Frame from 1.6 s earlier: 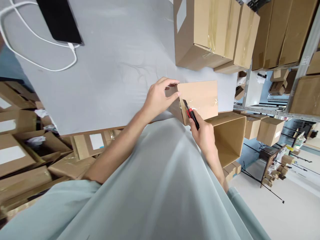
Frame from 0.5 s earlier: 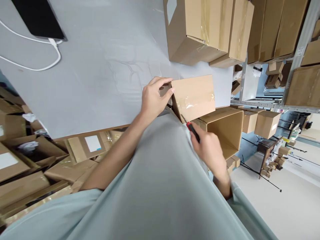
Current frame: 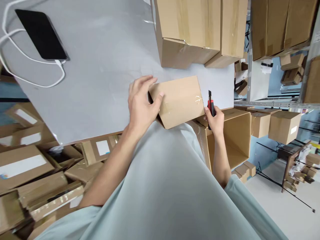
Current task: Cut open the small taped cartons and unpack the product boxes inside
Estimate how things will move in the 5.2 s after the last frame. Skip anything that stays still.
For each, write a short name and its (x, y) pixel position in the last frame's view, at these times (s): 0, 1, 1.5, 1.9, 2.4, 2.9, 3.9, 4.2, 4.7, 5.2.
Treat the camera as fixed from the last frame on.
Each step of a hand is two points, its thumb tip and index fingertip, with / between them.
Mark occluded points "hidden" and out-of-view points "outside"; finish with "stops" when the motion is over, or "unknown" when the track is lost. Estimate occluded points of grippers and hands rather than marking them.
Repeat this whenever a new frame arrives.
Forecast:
small taped cardboard carton: (178, 101) (175, 101) (172, 101) (174, 102) (175, 101) (177, 102) (172, 96) (169, 95) stops
red and black utility knife: (211, 105) (207, 104) (202, 105) (204, 110) (206, 117) (213, 98) (202, 90) (207, 93) (202, 99) (210, 101)
left hand: (163, 94)/(160, 78) (193, 85)/(193, 77) (195, 83)/(192, 78) (193, 86)/(194, 79) (196, 85)/(193, 79) (168, 108)/(143, 90) unknown
right hand: (205, 107)/(207, 112) (206, 107)/(202, 101) (201, 110)/(202, 103) (204, 113)/(203, 107) (207, 120)/(204, 116) (208, 98)/(208, 103) (199, 94)/(200, 99) (202, 94)/(201, 95) (202, 92)/(202, 88) (188, 91)/(184, 84)

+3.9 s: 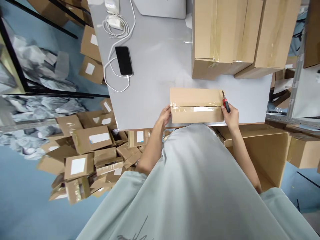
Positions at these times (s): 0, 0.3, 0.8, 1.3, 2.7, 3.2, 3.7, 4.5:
small taped cardboard carton: (197, 106) (194, 104) (195, 105) (194, 106) (189, 103) (190, 105) (195, 102) (200, 108)
red and black utility knife: (226, 103) (232, 105) (225, 111) (234, 120) stops
green product box with pink picture: hidden hidden hidden (197, 106) hidden (207, 101) (206, 99) (181, 117)
right hand: (222, 106)/(223, 111) (227, 106)/(225, 106) (227, 103)/(228, 99) (212, 103)/(209, 96) (207, 112)/(215, 103) (214, 111)/(216, 104) (226, 110)/(220, 109) (211, 123)/(211, 94)

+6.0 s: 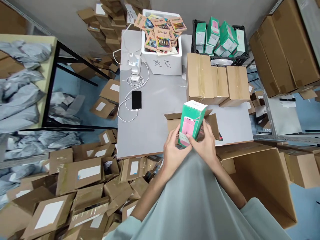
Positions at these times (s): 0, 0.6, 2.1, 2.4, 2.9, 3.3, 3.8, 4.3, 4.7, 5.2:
green product box with pink picture: (191, 123) (189, 122) (182, 119) (185, 119) (180, 119) (188, 122) (187, 118) (185, 121) (189, 121) (184, 118)
left hand: (192, 140)/(181, 123) (188, 141)/(182, 132) (184, 137)/(176, 127) (187, 136)/(177, 126) (184, 135)/(175, 126) (184, 139)/(181, 129) (187, 137)/(178, 125) (186, 138)/(180, 128) (185, 141)/(180, 128) (186, 137)/(175, 126)
right hand: (188, 134)/(200, 116) (190, 130)/(199, 112) (187, 127)/(197, 109) (183, 128)/(193, 110) (185, 128)/(195, 112) (189, 131)/(194, 112) (185, 129)/(196, 111) (189, 130)/(194, 114) (187, 131)/(194, 113) (182, 131)/(195, 113)

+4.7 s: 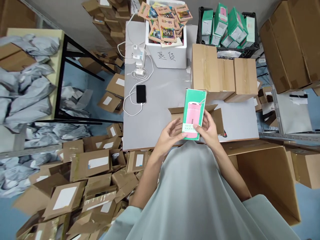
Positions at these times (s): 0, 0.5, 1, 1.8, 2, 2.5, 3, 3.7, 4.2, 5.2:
green product box with pink picture: (194, 115) (188, 111) (187, 115) (187, 110) (189, 111) (182, 129) (194, 110) (200, 118) (186, 113) (215, 82)
left hand: (189, 134)/(184, 121) (190, 131)/(179, 119) (188, 131)/(181, 122) (186, 129)/(177, 117) (179, 127)/(175, 115) (161, 112)/(170, 111) (167, 114)/(174, 112) (205, 133)/(195, 130) (178, 130)/(173, 121) (206, 100)/(198, 99)
right hand: (191, 124)/(199, 107) (186, 124)/(199, 106) (188, 124)/(195, 110) (190, 120)/(203, 97) (191, 120)/(198, 106) (190, 148)/(189, 146) (206, 121)/(216, 111) unknown

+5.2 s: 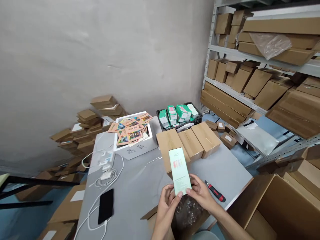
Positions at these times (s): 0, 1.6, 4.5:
green product box with pink picture: (179, 171) (195, 108) (195, 108)
left hand: (180, 190)/(174, 188) (188, 140)/(183, 136) unknown

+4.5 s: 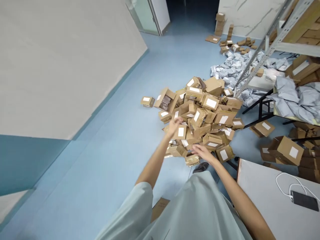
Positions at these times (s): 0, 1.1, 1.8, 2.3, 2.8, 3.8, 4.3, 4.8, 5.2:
left hand: (184, 117)/(183, 116) outside outside outside outside (269, 215)/(260, 208) (267, 214)/(257, 214) (274, 229)/(266, 227) (255, 211)/(249, 210)
right hand: (192, 146)/(189, 148) outside outside outside unknown

